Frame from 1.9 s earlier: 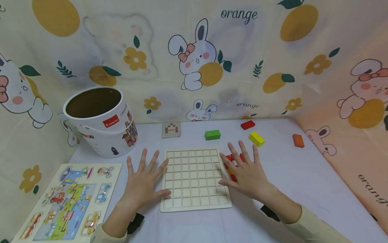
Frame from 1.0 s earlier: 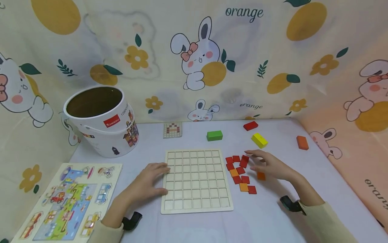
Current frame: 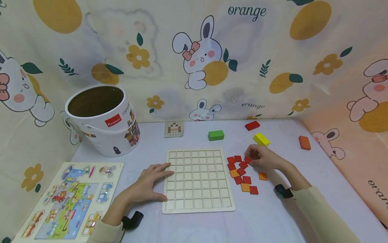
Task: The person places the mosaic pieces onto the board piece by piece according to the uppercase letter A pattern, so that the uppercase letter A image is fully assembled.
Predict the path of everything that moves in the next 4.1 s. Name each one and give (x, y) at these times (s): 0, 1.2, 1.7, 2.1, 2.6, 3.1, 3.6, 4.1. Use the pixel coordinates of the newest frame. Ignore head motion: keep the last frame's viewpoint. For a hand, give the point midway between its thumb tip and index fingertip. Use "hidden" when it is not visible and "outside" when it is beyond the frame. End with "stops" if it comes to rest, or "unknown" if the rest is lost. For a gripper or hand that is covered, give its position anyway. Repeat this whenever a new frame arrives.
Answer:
red square tile: (248, 159) (197, 153) stops
red square tile: (238, 159) (238, 159) (238, 159) (238, 159) (238, 159) (238, 158) (238, 158) (227, 153)
right hand: (251, 160) (200, 152) (197, 154) (196, 156) (197, 166) (228, 154) (240, 159) (227, 152)

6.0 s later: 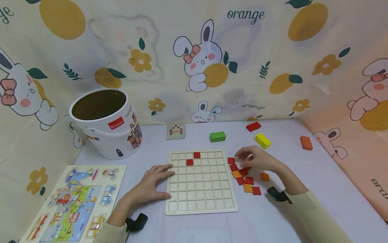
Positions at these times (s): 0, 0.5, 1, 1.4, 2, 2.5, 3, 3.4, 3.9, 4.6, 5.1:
red square tile: (247, 167) (249, 167) (239, 161) (207, 159) stops
red square tile: (256, 191) (256, 191) (256, 191) (256, 191) (256, 191) (256, 191) (257, 191) (259, 189) (230, 174) (184, 168) (184, 170)
right hand: (240, 161) (249, 167) (240, 161) (212, 158) (208, 160) (235, 163) (255, 190) (256, 192) (229, 175) (186, 168) (186, 167)

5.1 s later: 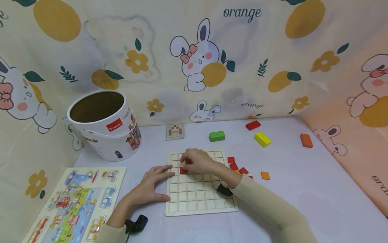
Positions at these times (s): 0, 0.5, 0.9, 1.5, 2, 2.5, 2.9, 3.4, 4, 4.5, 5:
red square tile: (249, 179) (249, 179) (249, 179) (249, 179) (250, 180) (246, 178) (201, 173) (182, 177) stops
right hand: (186, 167) (189, 182) (201, 173) (251, 178) (251, 179) (246, 177) (204, 170) (185, 176) (197, 166) (241, 167) (244, 171)

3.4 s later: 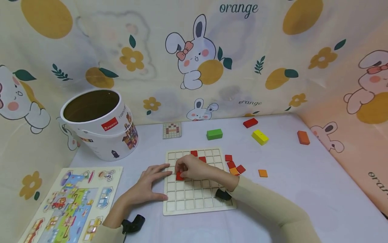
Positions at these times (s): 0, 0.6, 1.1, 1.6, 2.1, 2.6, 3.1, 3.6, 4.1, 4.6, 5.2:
red square tile: (241, 169) (241, 169) (240, 169) (242, 170) (231, 166) (183, 177) (180, 184) stops
right hand: (182, 175) (194, 165) (239, 165) (241, 169) (231, 166) (187, 175) (182, 183) (186, 192) (188, 200) (222, 164) (231, 160)

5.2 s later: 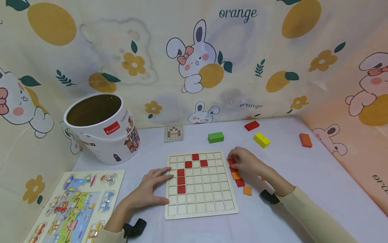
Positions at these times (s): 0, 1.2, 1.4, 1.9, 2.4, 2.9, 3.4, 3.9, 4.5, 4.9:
red square tile: (232, 162) (213, 170) stops
red square tile: (233, 169) hidden hidden (234, 170) (234, 171) (234, 169) (214, 175) stops
right hand: (233, 163) (216, 168) (221, 164) (237, 169) (238, 170) (235, 169) (216, 174) (218, 175) (239, 184) (241, 186)

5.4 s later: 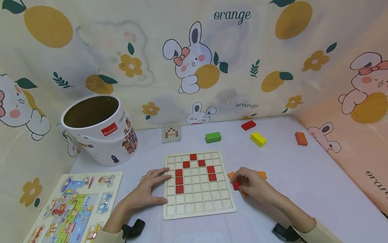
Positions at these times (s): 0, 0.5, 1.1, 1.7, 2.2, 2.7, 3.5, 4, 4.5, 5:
red square tile: (236, 186) (216, 185) stops
orange square tile: (263, 175) (263, 175) (263, 175) (263, 175) (261, 174) (263, 176) (191, 176) (187, 179) stops
right hand: (239, 184) (219, 183) (216, 185) (231, 174) (260, 171) (260, 174) (194, 174) (189, 178) (206, 166) (235, 174)

